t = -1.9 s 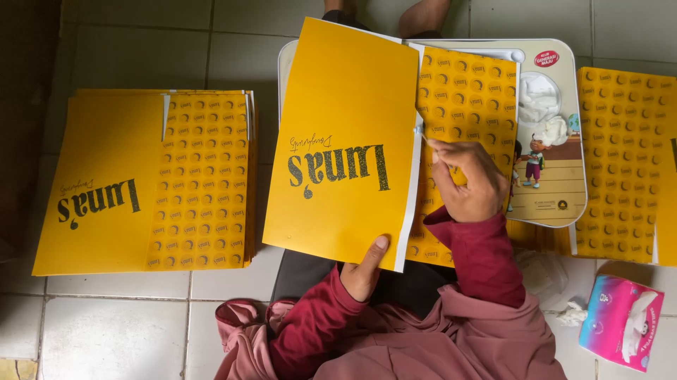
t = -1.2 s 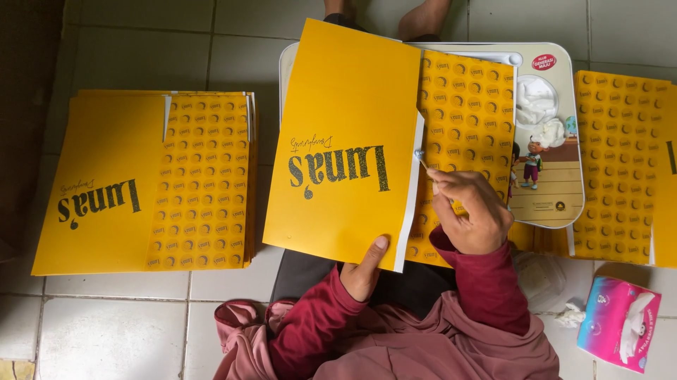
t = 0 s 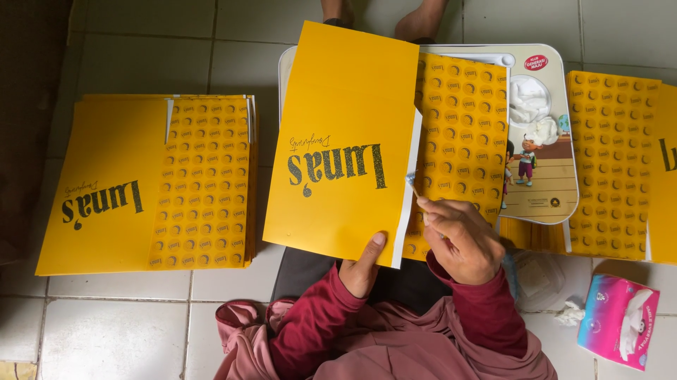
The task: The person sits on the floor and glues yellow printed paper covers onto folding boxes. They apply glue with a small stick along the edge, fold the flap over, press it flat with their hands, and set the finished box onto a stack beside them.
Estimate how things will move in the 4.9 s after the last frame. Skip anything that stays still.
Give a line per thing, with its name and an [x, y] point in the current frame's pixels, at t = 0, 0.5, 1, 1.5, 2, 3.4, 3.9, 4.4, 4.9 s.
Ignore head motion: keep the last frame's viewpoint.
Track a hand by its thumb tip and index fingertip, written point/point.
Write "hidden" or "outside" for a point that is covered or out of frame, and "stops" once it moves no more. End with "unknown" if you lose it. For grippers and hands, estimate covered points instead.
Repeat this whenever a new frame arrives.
yellow Luna's folding box: [387, 148] [393, 146] [395, 146] [398, 147] [398, 146] [424, 137] [419, 133] [417, 123] [408, 136]
small glue applicator stick: [417, 193] [417, 216] [413, 243] [408, 270] [428, 287] [514, 255] [509, 260] [527, 283] [441, 265]
left hand: [383, 232]/[386, 238] [384, 232]/[388, 239] [381, 239]/[390, 228] [382, 239]/[392, 232] [378, 241]/[388, 232] [372, 226]/[383, 196] [370, 228]/[380, 200] [372, 224]/[377, 196] [391, 230]/[393, 215]
right hand: [429, 213]/[425, 223] [429, 234]/[423, 242] [419, 269]/[427, 275] [420, 298]/[423, 299] [447, 320]/[463, 314] [522, 260]/[525, 262] [516, 259]/[520, 262] [559, 280]/[565, 281] [466, 279]/[495, 283]

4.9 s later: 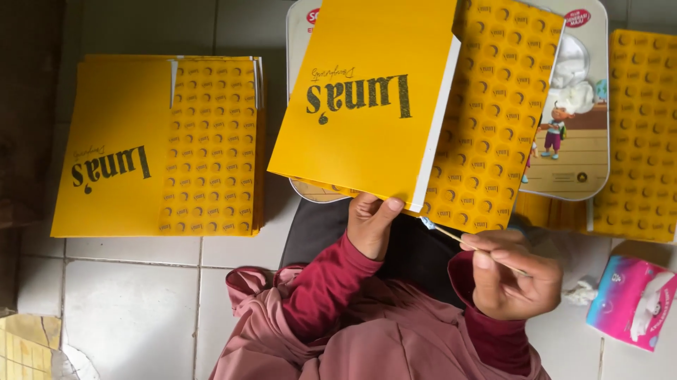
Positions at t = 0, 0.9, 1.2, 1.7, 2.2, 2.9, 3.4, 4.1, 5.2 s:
yellow Luna's folding box: [418, 100] [412, 99] [413, 97] [421, 102] [424, 97] [434, 95] [393, 82] [414, 94] [411, 98]
small glue applicator stick: [451, 235] [437, 223] [436, 226] [506, 249] [573, 264] [539, 269] stops
left hand: [397, 203]/[400, 187] [402, 203]/[403, 192] [402, 202]/[403, 190] [398, 204]/[400, 185] [377, 203]/[381, 178] [367, 187]/[380, 167] [383, 194]/[382, 173] [381, 190]/[387, 180] [391, 194]/[397, 182]
right hand: [477, 251]/[510, 255] [453, 238]/[480, 242] [448, 239]/[474, 243] [550, 269]/[578, 277] [578, 268]/[589, 271] [419, 247]/[412, 229] [467, 207]/[466, 194] [471, 215]/[491, 194] [465, 206]/[485, 188]

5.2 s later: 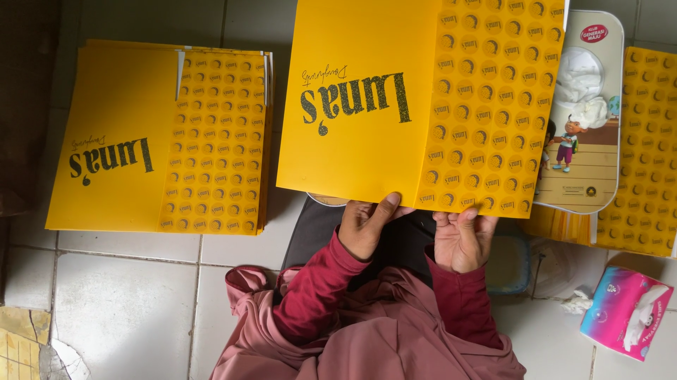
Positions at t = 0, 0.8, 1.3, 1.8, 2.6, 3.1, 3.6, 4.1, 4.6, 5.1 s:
left hand: [398, 197]/[404, 183] [401, 194]/[406, 185] [399, 196]/[404, 187] [402, 196]/[404, 185] [398, 147]/[408, 138] [413, 94]/[422, 84] [422, 102]/[429, 91] [420, 100]/[426, 95] [428, 104]/[423, 100] [426, 116]/[430, 84]
right hand: [474, 208]/[496, 189] [423, 213]/[416, 214] [423, 189]/[418, 195] [423, 192]/[418, 195] [434, 194]/[419, 197] [430, 198]/[419, 204] [423, 198]/[416, 203] [423, 199]/[414, 202] stops

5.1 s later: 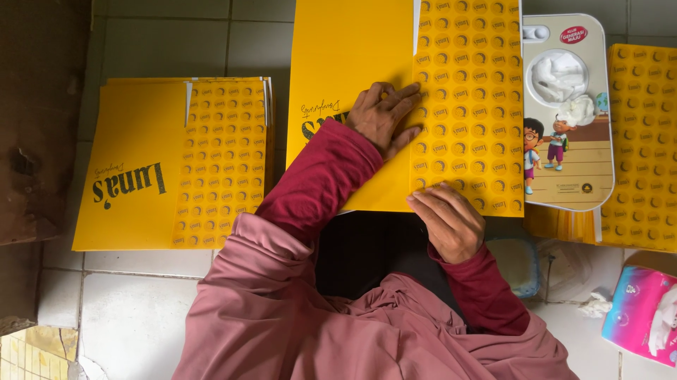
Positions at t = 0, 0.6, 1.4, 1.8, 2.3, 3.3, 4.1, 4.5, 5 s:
crumpled white tissue wad: [577, 110] [577, 110] [577, 110] [577, 110] [577, 110] [411, 177] [413, 119] [411, 167] [405, 184]
left hand: [417, 126]/[419, 97] [424, 151]/[417, 93] [425, 152]/[420, 94] [420, 159]/[419, 95] [418, 165]/[418, 92] [423, 159]/[419, 94] [408, 108]/[416, 99] stops
right hand: [417, 200]/[407, 201] [416, 207]/[409, 198] [415, 211]/[414, 206] [413, 209]/[411, 207] [515, 151]/[518, 135] [410, 192]/[403, 179] [425, 130]/[413, 120] [416, 186]/[408, 173] [409, 201]/[401, 188]

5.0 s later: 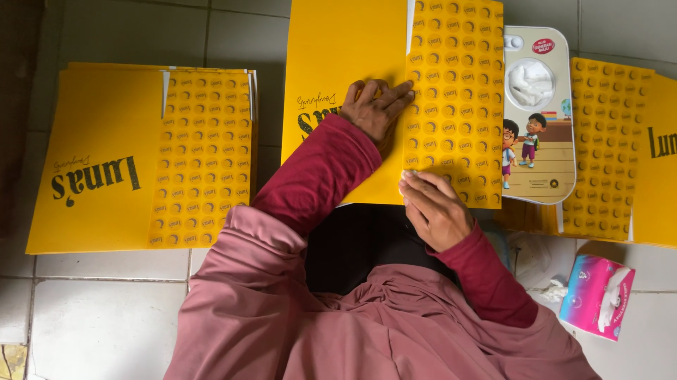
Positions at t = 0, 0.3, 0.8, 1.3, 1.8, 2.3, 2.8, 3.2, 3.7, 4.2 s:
crumpled white tissue wad: [406, 177] [407, 139] [413, 101] [419, 65] [410, 184] [409, 140] [412, 77] [414, 59] [412, 189] [411, 165]
left hand: [403, 104]/[408, 97] [401, 105]/[408, 96] [392, 106]/[409, 74] [384, 100]/[406, 70] [394, 99]/[405, 81] [396, 104]/[408, 76] [392, 95]/[399, 72] [391, 98]/[401, 66] [393, 104]/[406, 82] [400, 104]/[408, 77]
right hand: [405, 196]/[397, 183] [406, 156]/[400, 146] [413, 99]/[410, 96] [421, 88]/[410, 75] [413, 206]/[400, 189] [414, 163]/[402, 148] [418, 104]/[409, 92] [432, 101]/[409, 61] [405, 203]/[403, 193] [407, 204]/[404, 172]

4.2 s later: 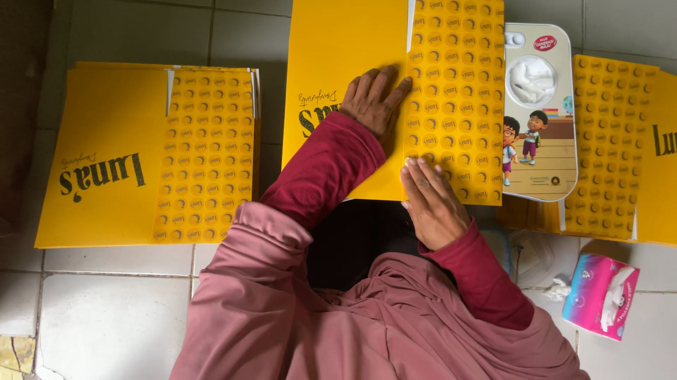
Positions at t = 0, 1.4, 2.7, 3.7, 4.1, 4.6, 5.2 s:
crumpled white tissue wad: [410, 164] [413, 184] [416, 42] [408, 148] [409, 92] [420, 50] [413, 189]
left hand: [400, 105]/[407, 78] [392, 99]/[403, 85] [389, 99]/[394, 77] [392, 98]/[404, 80] [392, 93]/[397, 71] [395, 96]/[395, 68] [389, 99]/[403, 78]
right hand: [407, 203]/[403, 171] [407, 210]/[404, 190] [406, 74]/[406, 45] [404, 171]/[399, 156] [407, 114]/[399, 100] [406, 84]/[409, 52] [405, 214]/[403, 194]

